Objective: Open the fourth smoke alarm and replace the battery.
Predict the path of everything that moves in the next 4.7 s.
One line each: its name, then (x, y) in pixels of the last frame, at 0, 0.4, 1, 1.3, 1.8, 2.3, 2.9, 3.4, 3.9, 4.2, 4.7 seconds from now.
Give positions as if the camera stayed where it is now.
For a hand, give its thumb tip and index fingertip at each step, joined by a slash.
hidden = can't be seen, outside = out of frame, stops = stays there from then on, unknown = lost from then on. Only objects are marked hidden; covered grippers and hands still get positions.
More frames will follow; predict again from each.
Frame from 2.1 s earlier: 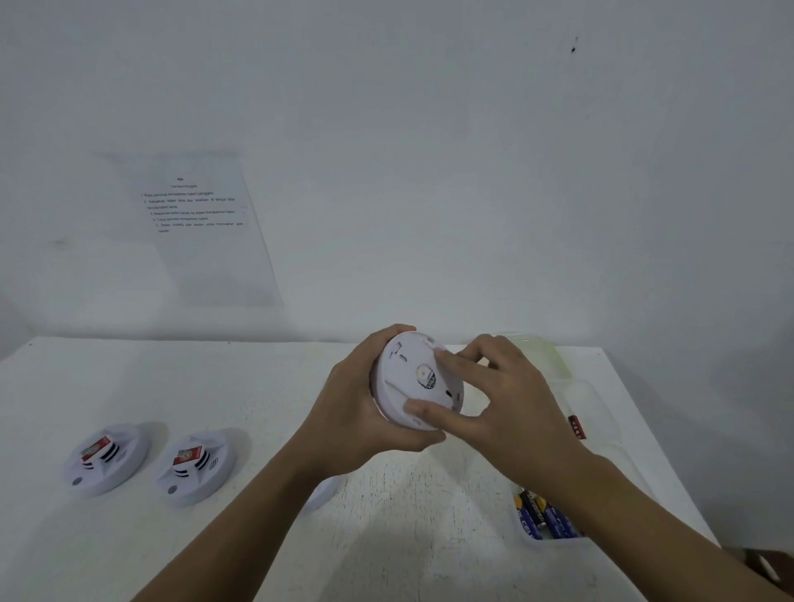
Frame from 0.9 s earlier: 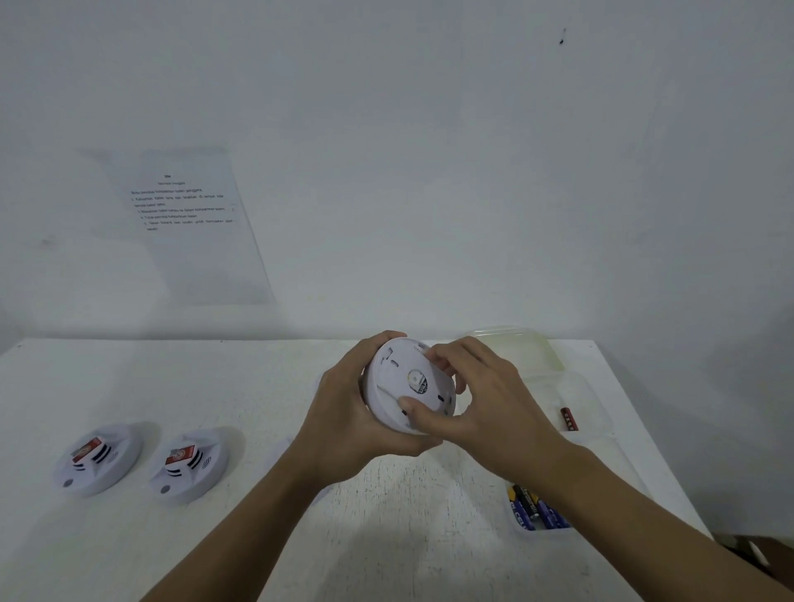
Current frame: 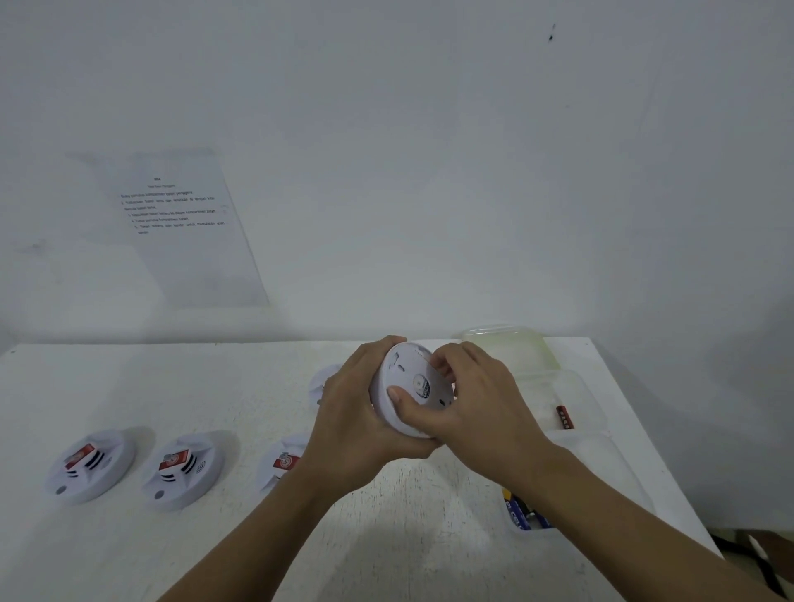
white round smoke alarm: (412, 390) (403, 386) (411, 384) (392, 394) (336, 431) (282, 445) (278, 438) (278, 435) (279, 421) (268, 410) (191, 379)
left hand: (440, 431)/(410, 348) (438, 438)/(408, 344) (431, 426)/(403, 347) (390, 421)/(373, 362) (346, 467)/(318, 389) (278, 481)/(267, 401) (271, 476)/(264, 396) (274, 474)/(265, 393) (268, 472)/(260, 375) (256, 474)/(236, 374) (177, 429)/(157, 347)
right hand: (398, 395)/(424, 370) (413, 360)/(405, 358) (426, 359)/(416, 351) (410, 382)/(410, 355) (346, 457)/(357, 408) (280, 507)/(296, 406) (261, 503)/(280, 395) (265, 495)/(289, 391) (267, 481)/(290, 379) (256, 461)/(281, 369) (182, 420)/(203, 342)

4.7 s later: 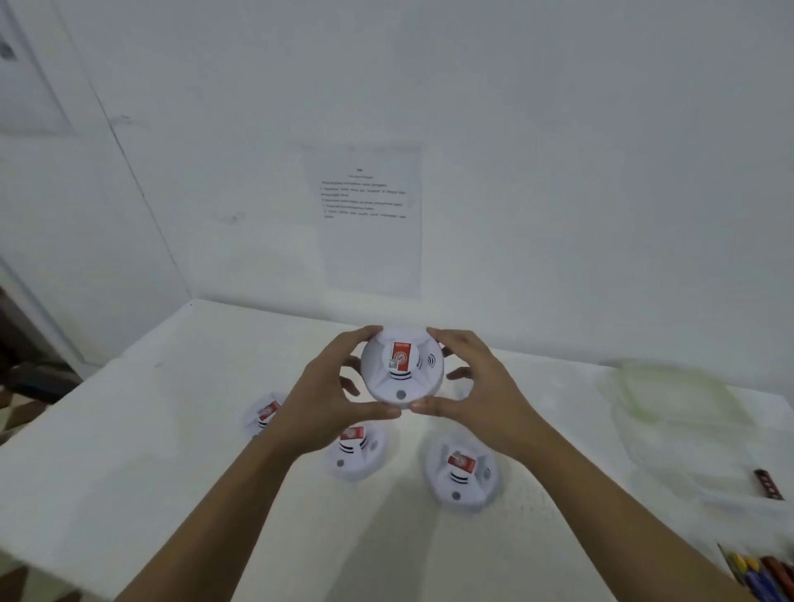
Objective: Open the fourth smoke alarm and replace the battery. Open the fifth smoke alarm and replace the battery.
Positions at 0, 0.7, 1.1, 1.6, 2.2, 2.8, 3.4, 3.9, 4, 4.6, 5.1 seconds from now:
white round smoke alarm: (402, 365) (363, 353) (365, 343) (371, 369) (371, 377) stops
white round smoke alarm: (489, 388) (489, 388) (489, 388) (489, 388) (489, 388) (491, 392) (514, 360) (598, 384) (610, 396) (654, 458) (624, 444)
white plastic battery cover: hidden hidden hidden hidden hidden hidden hidden (620, 384) (630, 396) (668, 458) (636, 441)
left hand: (402, 411)/(384, 331) (353, 382)/(349, 324) (354, 373)/(352, 315) (361, 392)/(362, 342) (354, 388)/(359, 356) (482, 408)/(474, 374) (522, 390)/(504, 337) (619, 442)/(598, 332) (639, 461)/(612, 351) (685, 533)/(650, 405) (674, 505)/(609, 401)
right hand: (409, 404)/(423, 332) (356, 375)/(376, 332) (357, 364)/(379, 318) (366, 386)/(384, 348) (387, 379)/(395, 355) (502, 418)/(511, 388) (523, 384)/(541, 339) (592, 409)/(607, 337) (603, 433)/(606, 362) (676, 504)/(657, 414) (628, 462)/(626, 411)

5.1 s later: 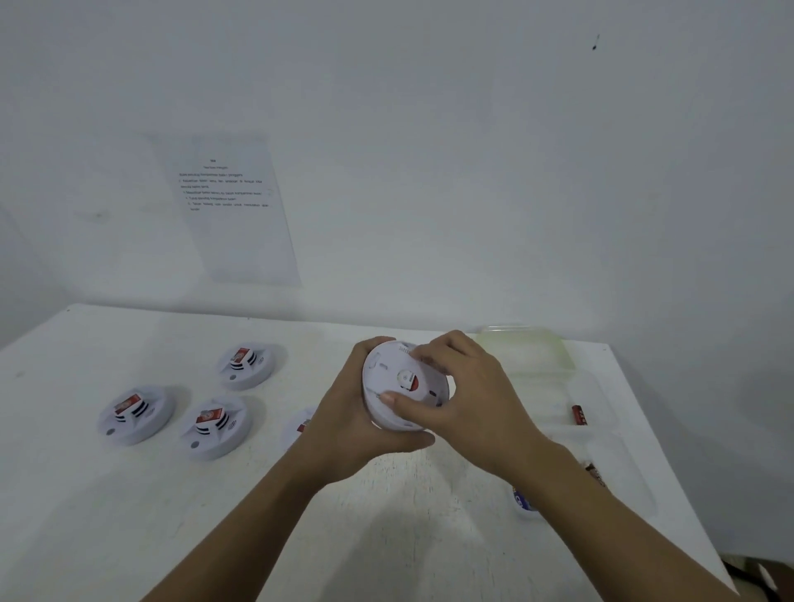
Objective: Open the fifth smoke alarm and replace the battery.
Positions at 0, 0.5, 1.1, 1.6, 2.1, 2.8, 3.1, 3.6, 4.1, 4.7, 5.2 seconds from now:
white round smoke alarm: (404, 386) (398, 388) (402, 383) (404, 381) (404, 389) (401, 371) (398, 370) (391, 377) (391, 389) (390, 386) (373, 405)
white plastic battery cover: (408, 381) (405, 386) (409, 380) (413, 380) (411, 388) (410, 370) (405, 369) (402, 376) (406, 386) (446, 410) (424, 464)
red AA battery: hidden hidden hidden hidden hidden hidden hidden hidden hidden (403, 407) (386, 422)
red AA battery: hidden hidden hidden hidden hidden hidden hidden hidden hidden (396, 396) (381, 414)
left hand: (431, 430)/(403, 353) (423, 432)/(404, 352) (422, 432)/(401, 344) (426, 427)/(409, 339) (424, 431)/(410, 349) (422, 409)/(406, 330) (413, 408)/(400, 329) (410, 422)/(403, 339) (412, 435)/(406, 351) (400, 435)/(388, 348) (387, 455)/(375, 371)
right hand: (383, 397)/(404, 358) (378, 392)/(407, 372) (390, 388)/(412, 354) (398, 392)/(416, 354) (388, 379)/(426, 372) (386, 374)/(423, 361) (383, 387)/(409, 347) (373, 384)/(400, 352) (389, 392)/(414, 373) (432, 409)/(452, 355) (430, 485)/(439, 462)

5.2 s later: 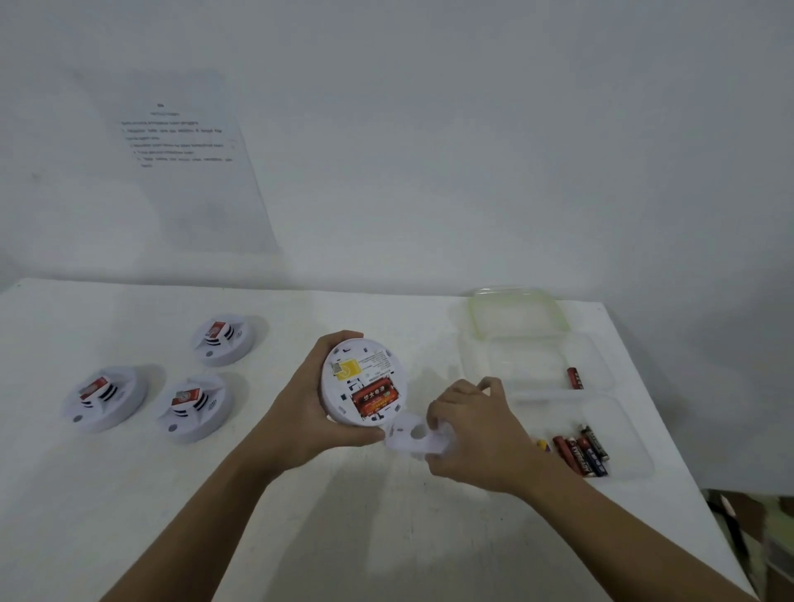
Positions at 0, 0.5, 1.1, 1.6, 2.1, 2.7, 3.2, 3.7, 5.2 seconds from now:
white round smoke alarm: (363, 382) (395, 359) (499, 360) (541, 370) (529, 365) (529, 366) (516, 386) (518, 376) (519, 372)
red AA battery: (378, 402) (412, 382) (511, 385) (545, 392) (539, 387) (597, 374) (578, 458) (560, 456) (560, 456)
red AA battery: (372, 391) (404, 369) (504, 371) (542, 380) (530, 374) (530, 373) (516, 391) (519, 383) (526, 384)
left hand: (381, 434)/(363, 345) (411, 418)/(397, 317) (512, 423)/(502, 319) (556, 424)/(541, 331) (544, 414)/(528, 326) (544, 423)/(531, 328) (533, 441)/(517, 348) (537, 434)/(519, 338) (530, 425)/(521, 343)
right hand: (426, 458)/(435, 434) (458, 364)/(458, 361) (522, 387)/(532, 376) (560, 381)/(573, 384) (543, 382)/(560, 365) (605, 367)/(614, 362) (565, 425)/(573, 428) (577, 384)/(573, 383) (524, 395)/(524, 379)

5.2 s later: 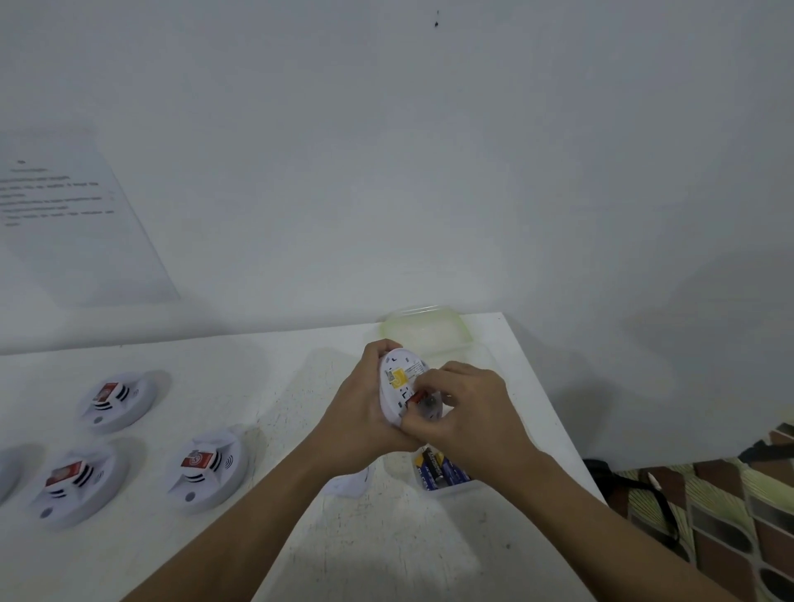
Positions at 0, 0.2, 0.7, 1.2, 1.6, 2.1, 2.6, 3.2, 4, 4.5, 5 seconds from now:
white round smoke alarm: (407, 387) (410, 387) (405, 381) (378, 386) (378, 384) (373, 369) (368, 369) (365, 369) (362, 379) (363, 370) (359, 361)
red AA battery: (417, 397) (417, 399) (412, 406) (458, 421) (476, 459) stops
red AA battery: (482, 382) (482, 382) (482, 382) (482, 382) (468, 377) (452, 372) (437, 367) (411, 334) (376, 398) (377, 386) (373, 374)
left hand: (421, 436)/(406, 360) (425, 433)/(406, 357) (421, 434)/(414, 344) (395, 438)/(380, 345) (395, 435)/(379, 348) (388, 415)/(376, 335) (385, 413)/(371, 336) (388, 421)/(364, 330) (388, 428)/(357, 344) (384, 418)/(360, 339) (380, 405)/(356, 332)
right hand: (408, 408)/(411, 393) (416, 398)/(412, 384) (418, 403)/(404, 389) (456, 416)/(451, 409) (463, 388)/(462, 389) (481, 368)/(473, 369) (434, 360)/(436, 358) (425, 325)/(421, 316) (383, 383)/(385, 386) (399, 354)/(392, 382) (423, 350)/(419, 357)

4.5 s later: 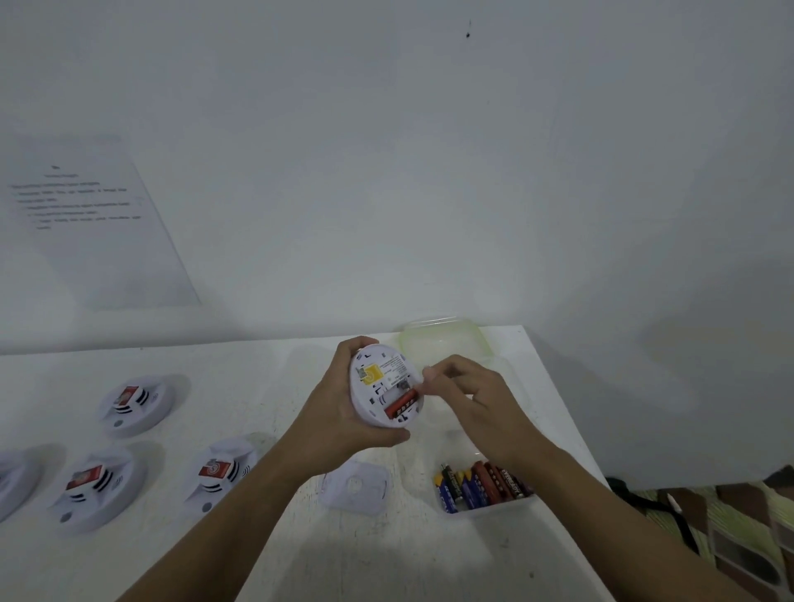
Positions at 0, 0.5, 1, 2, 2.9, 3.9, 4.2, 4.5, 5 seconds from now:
white round smoke alarm: (386, 386) (381, 376) (377, 389) (386, 374) (371, 393) (397, 386) (387, 399) (355, 401) (285, 423)
red AA battery: (401, 403) (396, 389) (390, 400) (403, 390) hidden (406, 415) (393, 428) (366, 428) (297, 444)
orange-red AA battery: hidden hidden (448, 420) (426, 350) (379, 406) (406, 398) (397, 412) (360, 414) (288, 431)
left hand: (406, 436)/(384, 353) (402, 422)/(378, 345) (396, 433)/(374, 359) (410, 426)/(383, 336) (407, 445)/(375, 359) (419, 437)/(396, 348) (409, 447)/(386, 359) (374, 453)/(351, 359) (307, 475)/(279, 383)
right hand: (425, 371)/(416, 399) (445, 365)/(441, 372) (450, 412)/(441, 424) (442, 342)/(442, 339) (383, 411)/(373, 406) (391, 399)/(419, 355) (384, 416)/(409, 382) (359, 404)/(385, 389) (333, 395)/(337, 404)

